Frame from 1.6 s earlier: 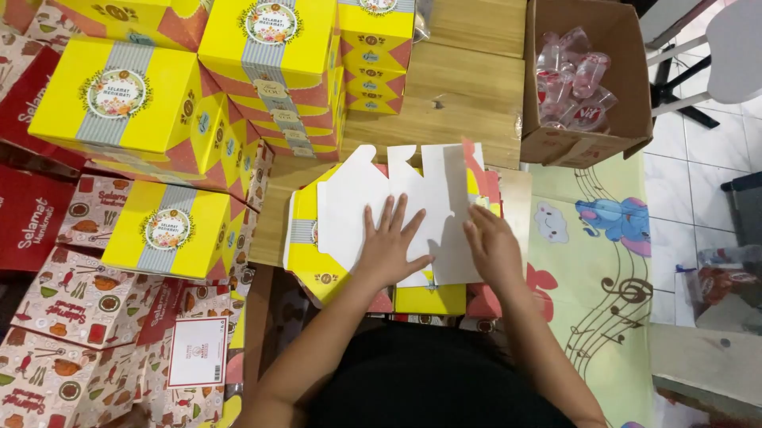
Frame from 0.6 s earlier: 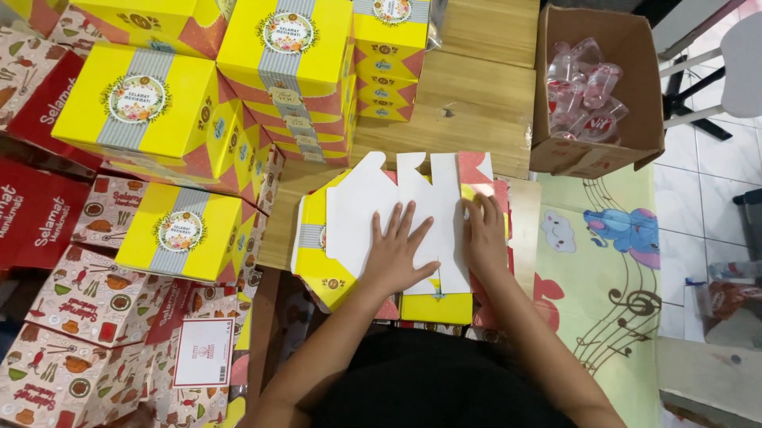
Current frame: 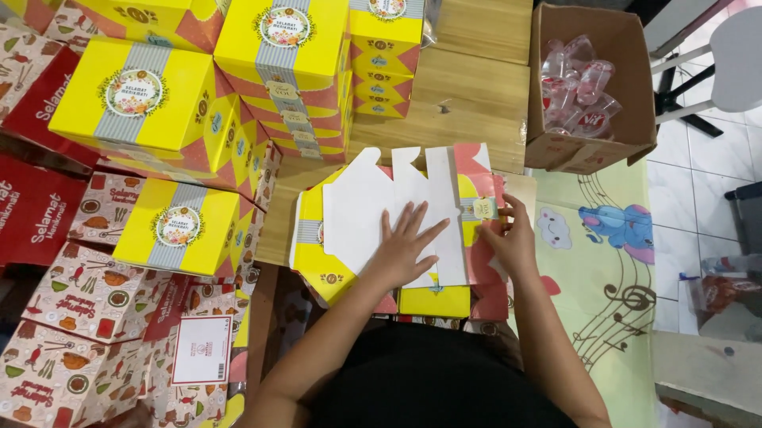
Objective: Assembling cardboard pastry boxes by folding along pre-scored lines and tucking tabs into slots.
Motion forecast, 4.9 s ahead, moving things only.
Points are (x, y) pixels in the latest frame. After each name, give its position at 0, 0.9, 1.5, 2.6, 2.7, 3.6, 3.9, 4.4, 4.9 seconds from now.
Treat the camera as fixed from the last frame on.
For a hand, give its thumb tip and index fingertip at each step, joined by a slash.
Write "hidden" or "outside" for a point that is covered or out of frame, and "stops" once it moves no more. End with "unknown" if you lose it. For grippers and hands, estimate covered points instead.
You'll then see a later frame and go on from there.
left hand: (436, 256)/(448, 220) (398, 246)/(389, 228) (401, 237)/(374, 196) (360, 214)/(339, 189) (360, 211)/(341, 188) (356, 219)/(356, 180) (430, 225)/(443, 189) (441, 229)/(451, 192) (435, 188)/(425, 167)
right hand: (479, 231)/(505, 198) (403, 233)/(401, 210) (391, 197)/(401, 175) (391, 200)/(399, 175) (389, 203)/(396, 177) (469, 230)/(458, 205) (466, 227)/(464, 207) (456, 226)/(454, 207) (426, 244)/(432, 217)

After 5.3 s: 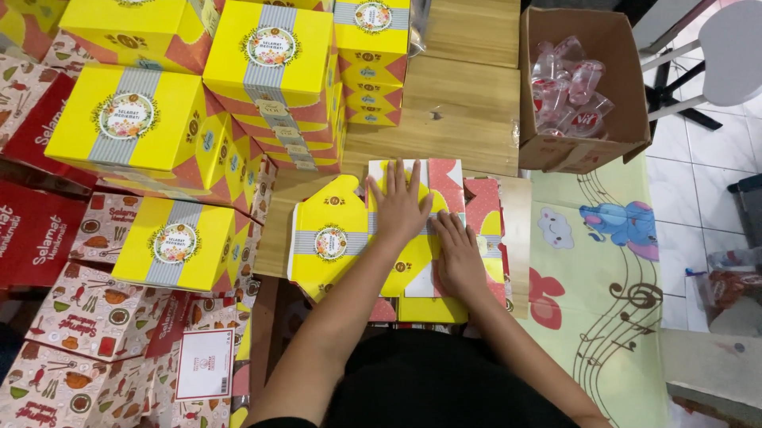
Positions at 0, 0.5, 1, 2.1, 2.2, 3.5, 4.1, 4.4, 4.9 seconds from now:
yellow cardboard pastry box: (416, 227) (413, 227) (394, 228) stops
left hand: (430, 194)/(418, 164) (427, 228)/(423, 187) (320, 253)/(332, 224) (361, 214)/(352, 188) (358, 198)/(335, 172) (374, 214)/(356, 190) (372, 214)/(356, 191) (367, 214)/(366, 191) (389, 183)/(372, 163)
right hand: (439, 245)/(430, 221) (449, 240)/(439, 218) (444, 238)/(441, 218) (444, 237)/(441, 218) (444, 237)/(441, 218) (377, 294)/(371, 261) (385, 252)/(378, 233) (372, 254)/(387, 209) (373, 253)/(391, 204)

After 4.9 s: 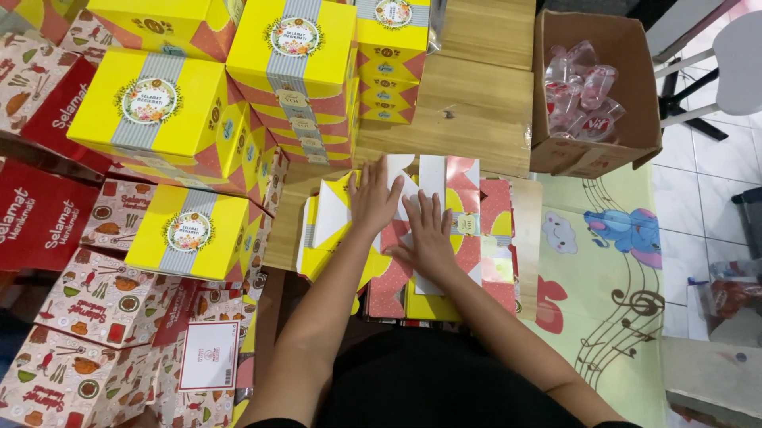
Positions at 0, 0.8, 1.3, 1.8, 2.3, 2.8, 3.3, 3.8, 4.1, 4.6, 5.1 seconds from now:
yellow cardboard pastry box: (405, 220) (407, 222) (420, 222) (421, 223) (378, 216) (375, 212) (376, 203) stops
left hand: (403, 177)/(385, 157) (401, 211)/(408, 199) (407, 216)/(405, 199) (310, 227)/(302, 206) (263, 202)/(259, 185) (395, 296)/(401, 256) (384, 245)/(413, 213) (447, 239)/(421, 199) (447, 238)/(419, 198) (441, 238)/(420, 198) (418, 232)/(419, 199)
right hand: (383, 247)/(403, 198) (389, 246)/(414, 196) (476, 261)/(460, 225) (503, 265)/(508, 255) (475, 267)/(455, 256) (450, 260)/(443, 255) (433, 243)/(446, 212) (454, 218)/(450, 194) (473, 173)/(479, 149) (440, 219)/(433, 196) (425, 201)/(415, 168)

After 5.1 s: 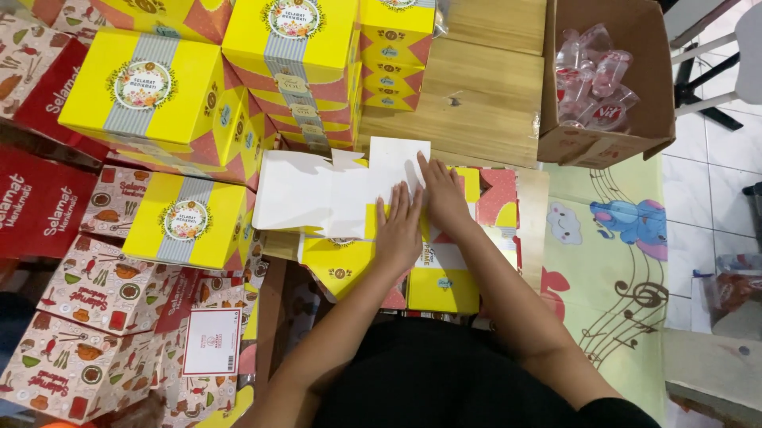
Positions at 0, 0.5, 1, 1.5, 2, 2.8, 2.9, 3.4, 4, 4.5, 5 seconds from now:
yellow cardboard pastry box: (379, 195) (378, 201) (377, 200) (377, 198) (386, 197) (384, 195) (388, 194) (390, 191) (437, 198) (408, 202) (433, 197)
left hand: (421, 222)/(422, 188) (414, 222)/(404, 183) (416, 222)/(392, 179) (398, 235)/(413, 197) (407, 244)/(423, 215) (374, 248)/(379, 239) (385, 241)/(386, 236) (410, 245)/(418, 231) (414, 263)/(420, 264) (438, 270)/(415, 225) (404, 236)/(405, 233)
right hand: (428, 190)/(418, 156) (418, 193)/(404, 180) (388, 190)/(382, 182) (458, 247)/(476, 210) (448, 233)/(451, 233) (431, 233)/(432, 234) (430, 234)/(432, 235) (425, 236)/(428, 240) (498, 222)/(525, 197) (468, 256)/(457, 249) (443, 247)/(436, 236)

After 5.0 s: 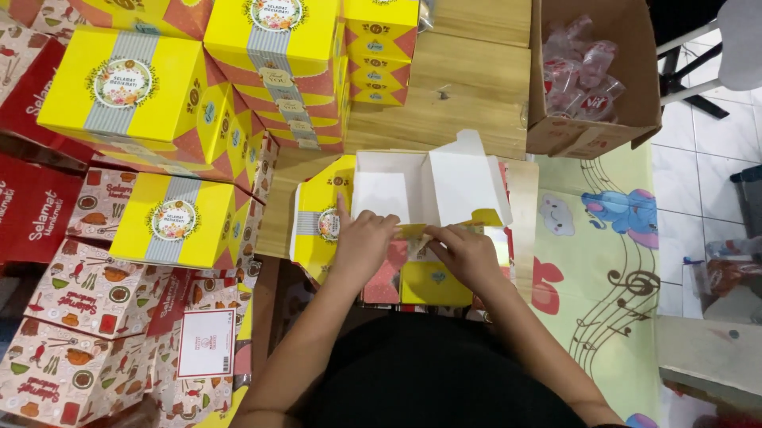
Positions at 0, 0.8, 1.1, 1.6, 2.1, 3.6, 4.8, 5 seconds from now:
yellow cardboard pastry box: (423, 190) (421, 190) (415, 194) (414, 192) (415, 192) (409, 197) (411, 222) (409, 214)
left hand: (394, 230)/(396, 227) (392, 232)/(397, 219) (347, 245)/(359, 240) (374, 242)/(370, 239) (377, 232)/(375, 230) (374, 164)/(349, 125) (383, 250)/(373, 205) (367, 241)/(371, 194)
right hand: (434, 240)/(426, 228) (420, 234)/(413, 217) (416, 233)/(416, 230) (407, 230)/(419, 236) (411, 228)/(421, 236) (455, 175)/(477, 130) (431, 251)/(440, 206) (444, 235)/(442, 195)

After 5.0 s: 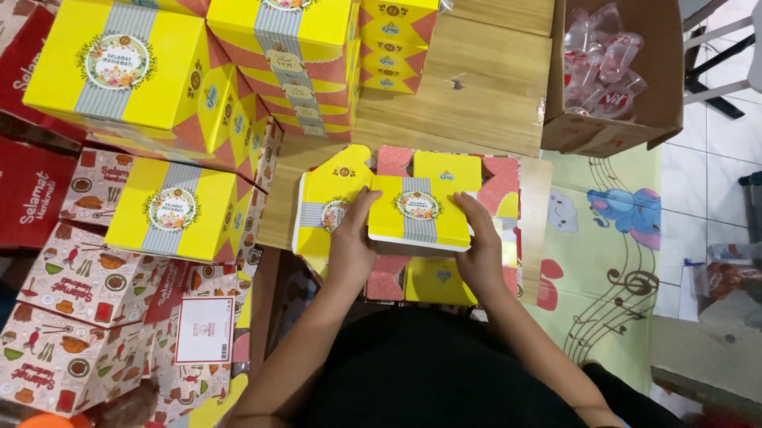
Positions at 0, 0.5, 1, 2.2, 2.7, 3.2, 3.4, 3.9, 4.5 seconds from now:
yellow cardboard pastry box: (418, 212) (415, 209) (416, 210) (413, 205) (411, 203) (410, 205) (411, 206) (431, 206) (412, 172)
left hand: (373, 238)/(379, 190) (377, 229)/(378, 189) (386, 238)/(381, 190) (372, 246)/(362, 214) (370, 244)/(378, 238) (367, 244)/(376, 239) (374, 246)/(376, 237) (405, 259)/(394, 247) (375, 207)/(354, 187)
right hand: (453, 235)/(453, 194) (450, 233)/(448, 199) (448, 233)/(449, 198) (456, 246)/(461, 227) (458, 239)/(452, 235) (454, 241)/(451, 236) (450, 241)/(450, 233) (463, 220)/(483, 191) (435, 214)/(474, 165)

